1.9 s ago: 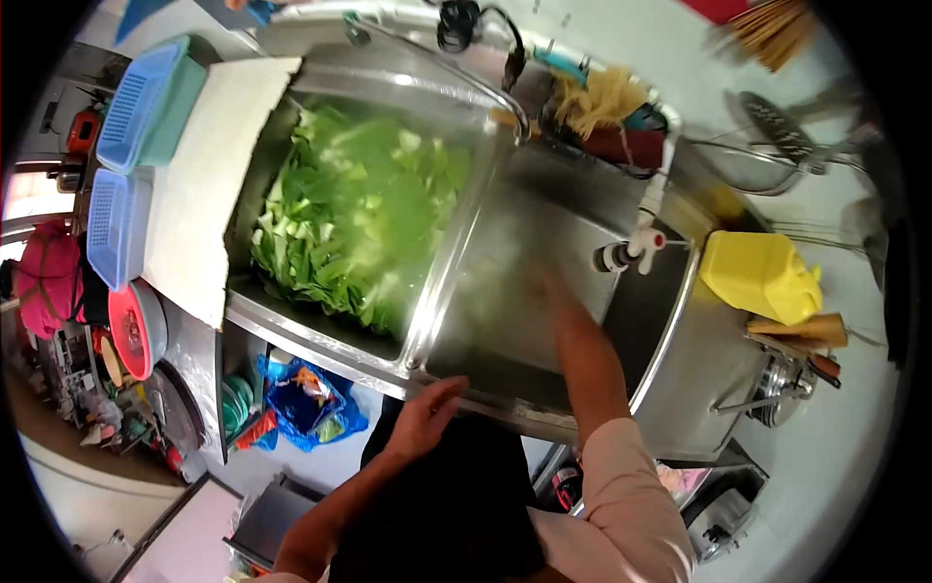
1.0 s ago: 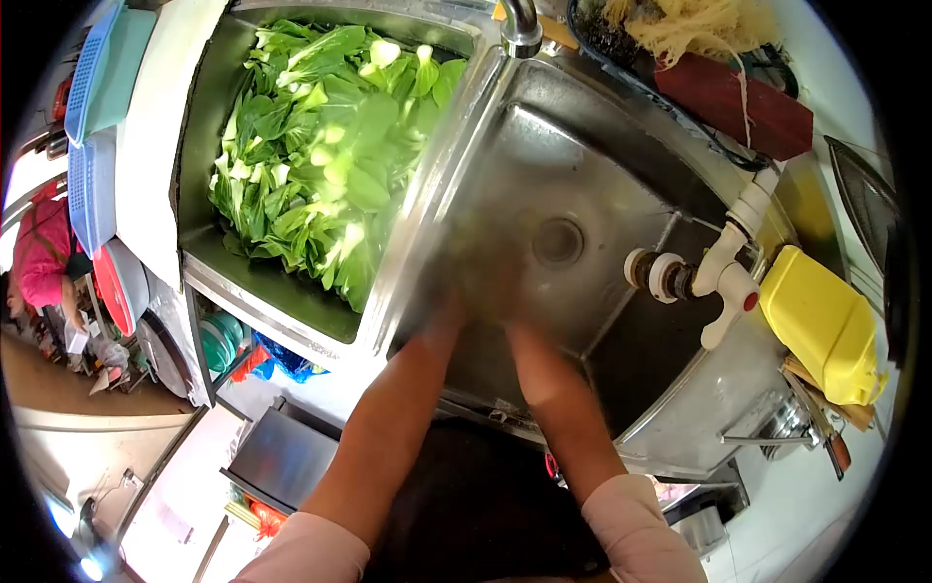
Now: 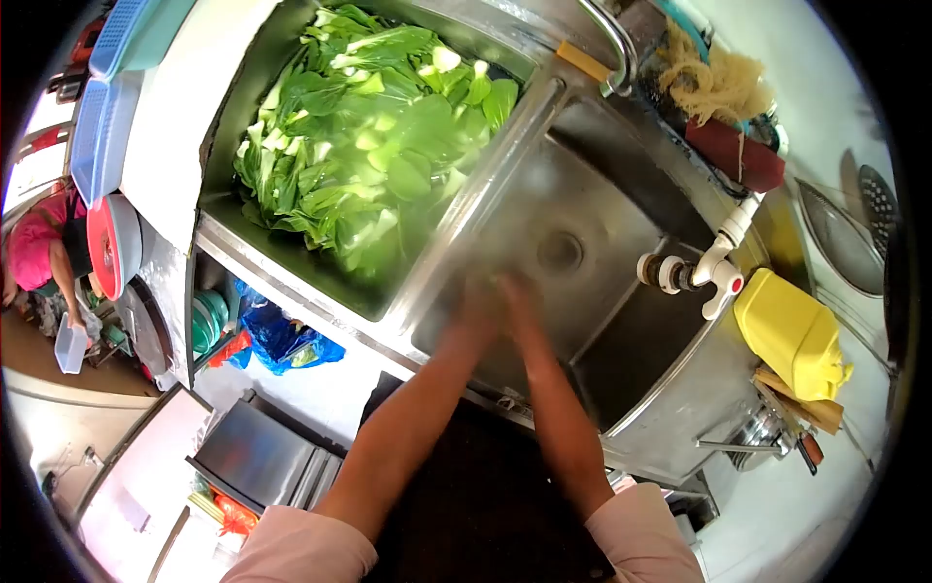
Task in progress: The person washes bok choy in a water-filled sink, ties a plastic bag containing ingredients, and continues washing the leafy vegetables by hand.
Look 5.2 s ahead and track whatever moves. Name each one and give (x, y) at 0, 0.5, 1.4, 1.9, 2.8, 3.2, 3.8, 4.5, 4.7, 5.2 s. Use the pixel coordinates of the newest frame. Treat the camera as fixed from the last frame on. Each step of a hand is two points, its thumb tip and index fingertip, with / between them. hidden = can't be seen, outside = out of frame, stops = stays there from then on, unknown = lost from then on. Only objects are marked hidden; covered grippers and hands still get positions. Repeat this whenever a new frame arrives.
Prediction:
handful of vegetable scraps: (497, 289) (375, 328) (292, 310) (292, 310) hidden hidden hidden hidden hidden hidden
handful of pale vegetable scraps: hidden hidden hidden hidden (470, 312) (472, 309) (539, 280) (291, 318) (291, 306) (291, 306)
left hand: (482, 281)/(494, 273) (243, 362)/(280, 356) (247, 376)/(262, 368) (490, 322)/(493, 294) (497, 287)/(488, 273) (487, 274)/(489, 283) (516, 293)/(516, 273) (220, 365)/(238, 350) (227, 378)/(239, 375) (276, 362)/(281, 357)
right hand: (497, 279)/(501, 269) (257, 386)/(269, 362) (260, 378)/(260, 375) (548, 239)/(555, 226) (497, 288)/(491, 292) (497, 289)/(484, 288) (522, 311)/(524, 290) (236, 345)/(249, 328) (242, 369)/(248, 363) (522, 292)/(521, 290)

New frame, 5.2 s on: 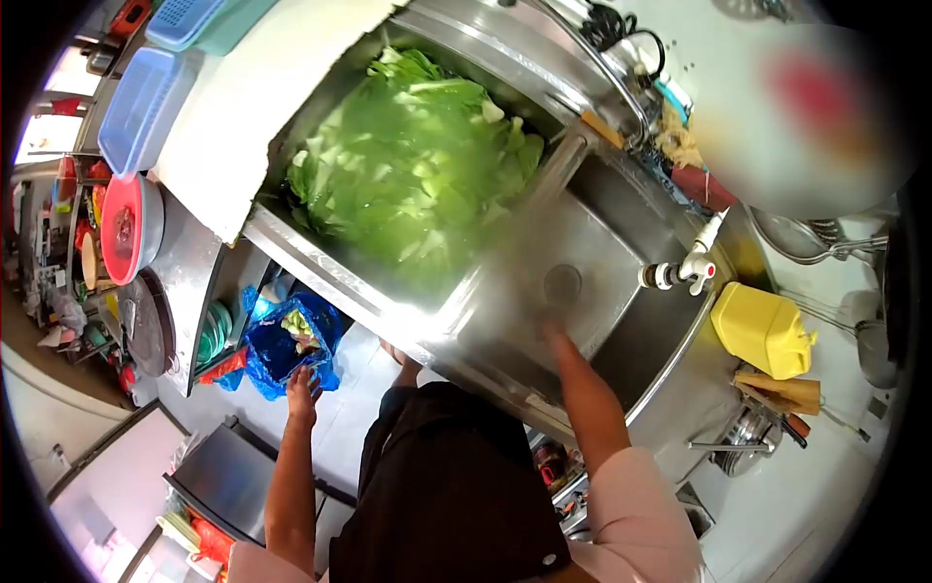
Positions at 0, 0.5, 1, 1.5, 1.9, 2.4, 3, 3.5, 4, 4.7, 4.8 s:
bin with blue plastic liner: (287, 340) (287, 340) (287, 340) (287, 340) (287, 340) (287, 340) (286, 340) (294, 338) stops
small vegetable scrap: hidden hidden hidden (509, 369) (433, 351) (243, 385) hidden hidden hidden hidden hidden
left hand: (303, 367)/(304, 364) (350, 363)/(345, 355) (353, 381)/(350, 373) (366, 366)/(365, 355) (371, 371)/(377, 356) (244, 381)/(251, 378) (244, 338)/(244, 338) (260, 338)/(258, 332) (259, 322)/(253, 314) (257, 328)/(256, 323) (259, 330)/(256, 324)
right hand: (534, 313)/(533, 311) (492, 320)/(495, 315) (480, 326)/(483, 325) (501, 381)/(501, 364) (420, 360)/(416, 353) (229, 379)/(233, 374) (280, 365)/(287, 360) (284, 372)/(287, 367) (293, 370)/(298, 368) stops

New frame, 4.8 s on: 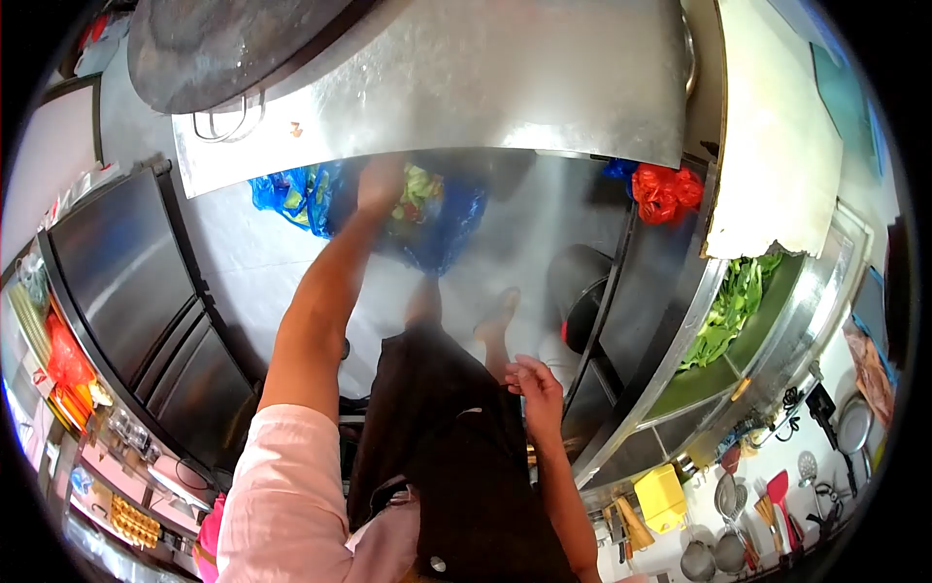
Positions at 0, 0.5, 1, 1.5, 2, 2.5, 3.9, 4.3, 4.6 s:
bin with blue plastic liner: (412, 207) (411, 205) (410, 202) (391, 191) (396, 203) (390, 152) stops
left hand: (399, 171)/(401, 157) (387, 158)/(380, 158) (389, 198)/(385, 192) (418, 273)/(409, 259) (531, 364)/(527, 347) (685, 471)/(695, 454) (660, 401)/(655, 401) (655, 423)/(654, 425) (674, 427)/(668, 429)
right hand: (523, 369)/(518, 359) (522, 374)/(516, 362) (527, 380)/(521, 369) (582, 441)/(582, 426) (662, 489)/(662, 478) (706, 504)/(706, 492) (691, 450)/(693, 442) (667, 440)/(665, 437) (680, 443)/(684, 437)

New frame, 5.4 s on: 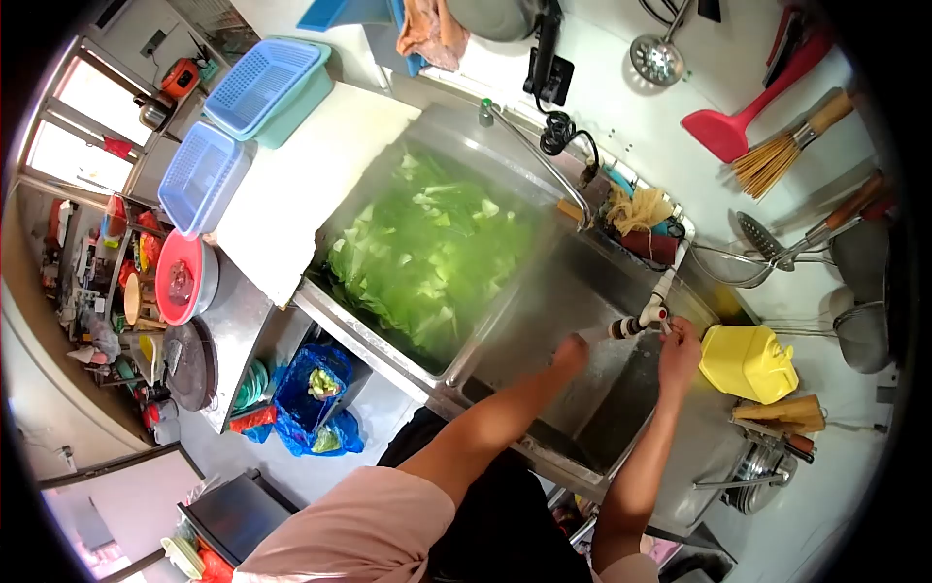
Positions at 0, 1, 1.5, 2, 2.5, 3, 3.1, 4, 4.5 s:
bok choy leaves: (428, 255) (423, 252) (401, 223) (408, 225) (433, 237) (400, 208) (413, 218) (417, 237) (410, 224)
left hand: (586, 344)/(580, 347) (383, 278)/(383, 268) (346, 257)/(349, 252) (373, 254)/(359, 216) (404, 280)/(407, 277) (383, 211)/(365, 197) (394, 219)/(373, 202) (403, 242)/(402, 242) (389, 229)/(374, 206)
right hand: (677, 326)/(676, 320) (480, 280)/(485, 281) (465, 253)/(462, 258) (448, 273)/(472, 266) (413, 259)/(422, 262) (445, 207)/(474, 202) (454, 208)/(482, 195) (456, 255)/(445, 258) (438, 252)/(465, 233)

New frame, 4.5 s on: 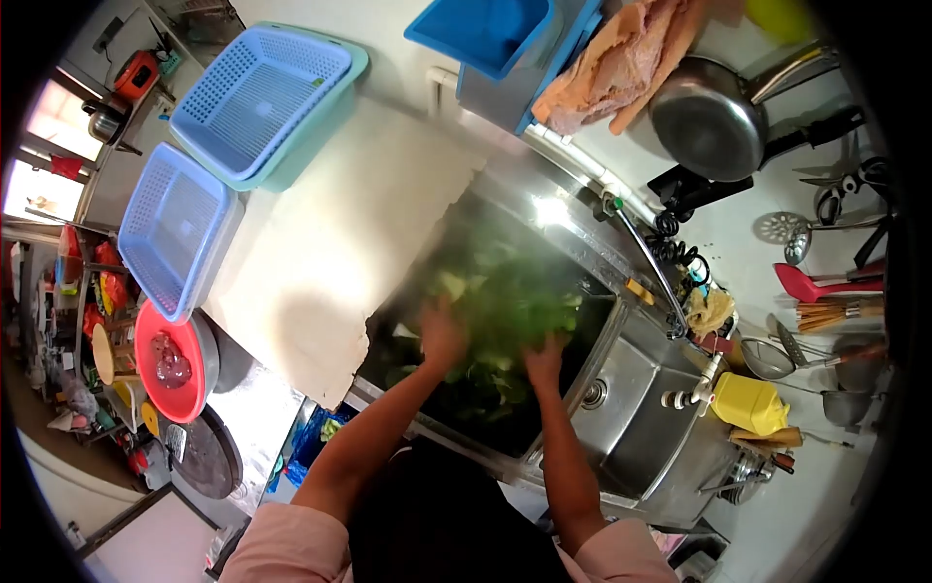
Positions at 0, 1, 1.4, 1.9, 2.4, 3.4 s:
bok choy leaves: (498, 321) (493, 322) (493, 317) (491, 303) (488, 319) (544, 361)
left hand: (467, 321)/(443, 291) (456, 367)/(445, 339) (456, 342)/(456, 339) (466, 291)/(434, 264) (461, 317)/(457, 312) (509, 356)/(540, 351)
right hand: (520, 343)/(545, 319) (514, 361)/(528, 368) (510, 338)/(499, 339) (542, 288)/(565, 275) (519, 309)/(510, 312) (589, 315)/(583, 288)

